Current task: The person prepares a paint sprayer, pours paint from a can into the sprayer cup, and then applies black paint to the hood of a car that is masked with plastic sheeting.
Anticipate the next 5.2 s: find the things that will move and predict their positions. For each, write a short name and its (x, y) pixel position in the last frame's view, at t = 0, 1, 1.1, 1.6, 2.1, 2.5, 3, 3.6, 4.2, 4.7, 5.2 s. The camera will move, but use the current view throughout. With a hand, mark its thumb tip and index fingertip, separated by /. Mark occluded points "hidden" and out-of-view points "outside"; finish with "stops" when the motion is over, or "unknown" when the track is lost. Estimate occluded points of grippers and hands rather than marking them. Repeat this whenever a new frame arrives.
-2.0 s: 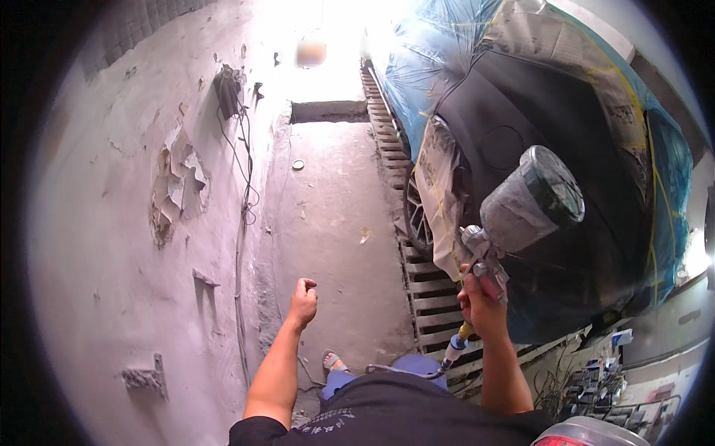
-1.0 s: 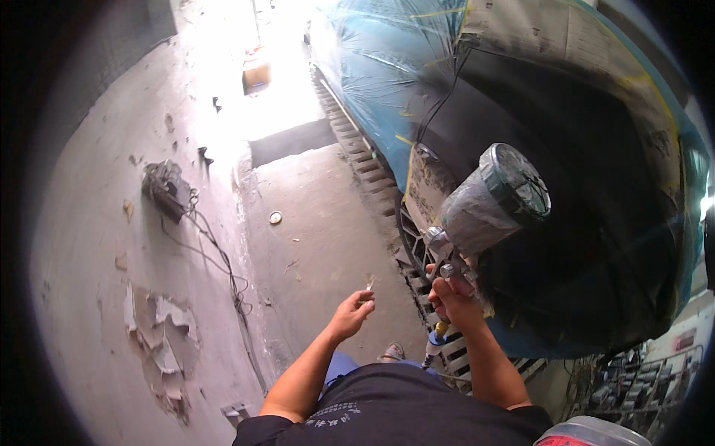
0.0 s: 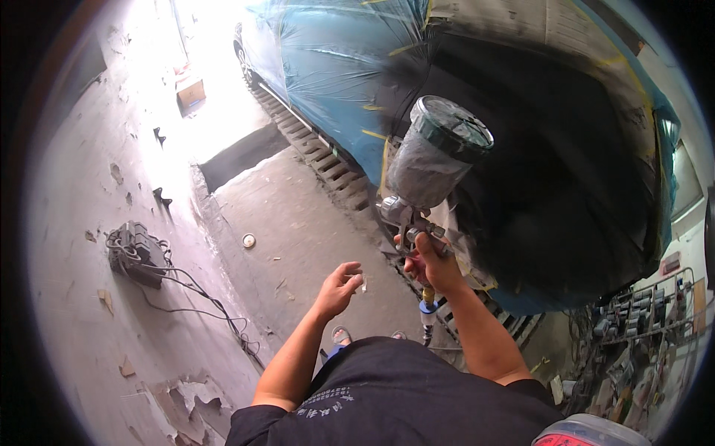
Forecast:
pink spray gun with paint cup: (416, 195) (421, 188) (416, 182) (411, 168) (389, 155) (375, 153) (375, 159) (384, 166) (463, 137) (688, 207) hidden
gray air hose: (427, 342) (431, 341) (430, 339) (422, 337) (412, 335) (415, 336) (421, 338) (424, 340) (427, 340) (436, 344) (474, 350)
left hand: (360, 276)/(358, 265) (386, 296)/(385, 285) (392, 293)/(394, 282) (432, 243)/(422, 239) (412, 219)/(406, 210) (406, 225)/(402, 210) (408, 221)/(403, 211) (425, 227)/(419, 219) (393, 301)/(397, 287) (400, 351)/(405, 345) (349, 327)/(344, 322)
right hand: (417, 236)/(402, 238) (409, 234)/(405, 233) (406, 236)/(403, 228) (406, 226)/(414, 215) (371, 216)/(371, 208) (371, 202)/(370, 207) (378, 208)/(378, 210) (386, 212)/(386, 214) (441, 194)/(440, 197) (663, 236)/(646, 224) unknown

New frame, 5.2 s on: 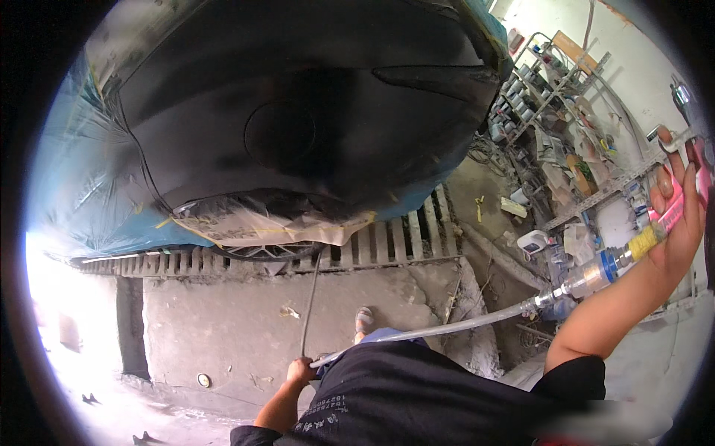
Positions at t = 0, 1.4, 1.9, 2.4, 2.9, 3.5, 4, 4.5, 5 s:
pink spray gun with paint cup: (693, 151) outside hidden hidden outside outside hidden (113, 33) outside
gray air hose: (408, 334) (324, 315) (284, 311) (288, 309) (317, 295) (275, 305) (211, 310) (227, 314) (317, 303)
left hand: (319, 368)/(312, 367) (261, 320)/(258, 317) (245, 320)/(242, 318) (250, 321)/(246, 317) (253, 315)/(252, 310) (251, 323)/(249, 319) (231, 336)/(230, 333) (235, 339)/(233, 337) (261, 320)/(258, 317)
right hand: (686, 166)/(679, 134) outside/(533, 4) outside outside outside/(521, 14) outside (75, 89)/(93, 92) (105, 63)/(125, 63) outside

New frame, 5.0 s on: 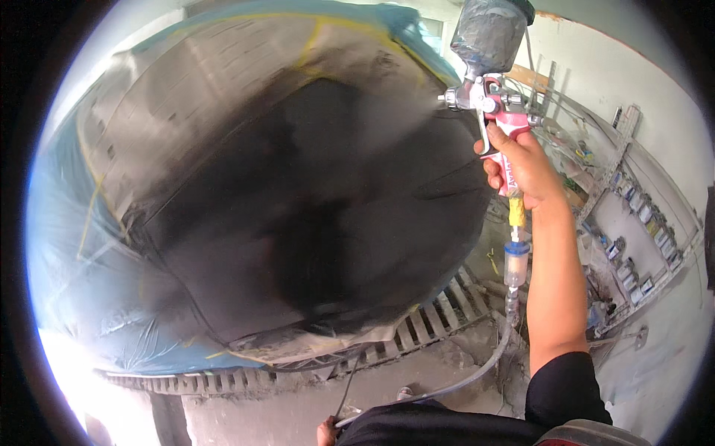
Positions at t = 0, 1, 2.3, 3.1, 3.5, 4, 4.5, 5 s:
pink spray gun with paint cup: (483, 89) (563, 142) (574, 146) (251, 166) (112, 261) (398, 150) (560, 157) (515, 175)
gray air hose: (425, 397) (487, 350) (484, 365) (375, 440) outside (400, 440) (456, 405) (432, 420)
left hand: (341, 424)/(336, 421) (378, 398)/(368, 397) (372, 405)/(369, 403) outside outside outside (363, 436)/(364, 430) outside
right hand: (490, 125)/(486, 133) (561, 154)/(558, 163) (568, 172)/(565, 174) (271, 233)/(297, 249) (134, 310)/(147, 302) (402, 214)/(408, 217) (553, 181)/(551, 189) (507, 219)/(505, 232)

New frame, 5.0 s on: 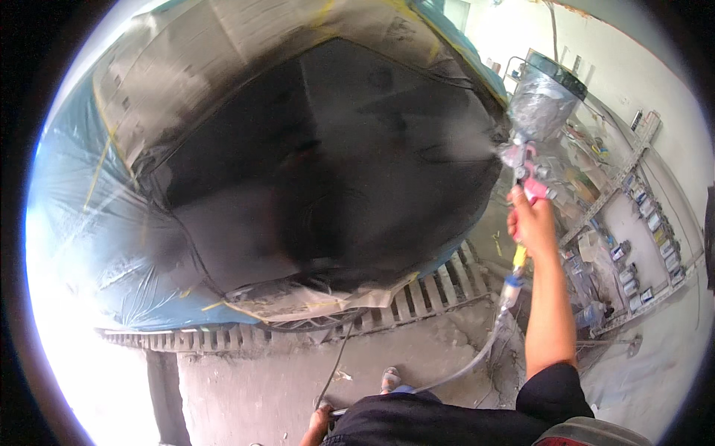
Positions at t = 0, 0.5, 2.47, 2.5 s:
pink spray gun with paint cup: (525, 145) (216, 221) (277, 326) (281, 326)
gray air hose: (419, 389) (339, 419) (254, 413) (255, 413)
left hand: (332, 412)/(334, 410) (302, 443)/(303, 442) (256, 418)/(259, 416) (254, 416)/(257, 414)
right hand: (514, 187)/(511, 201) (229, 294)/(238, 276) (257, 362)/(259, 351) (255, 363)/(258, 355)

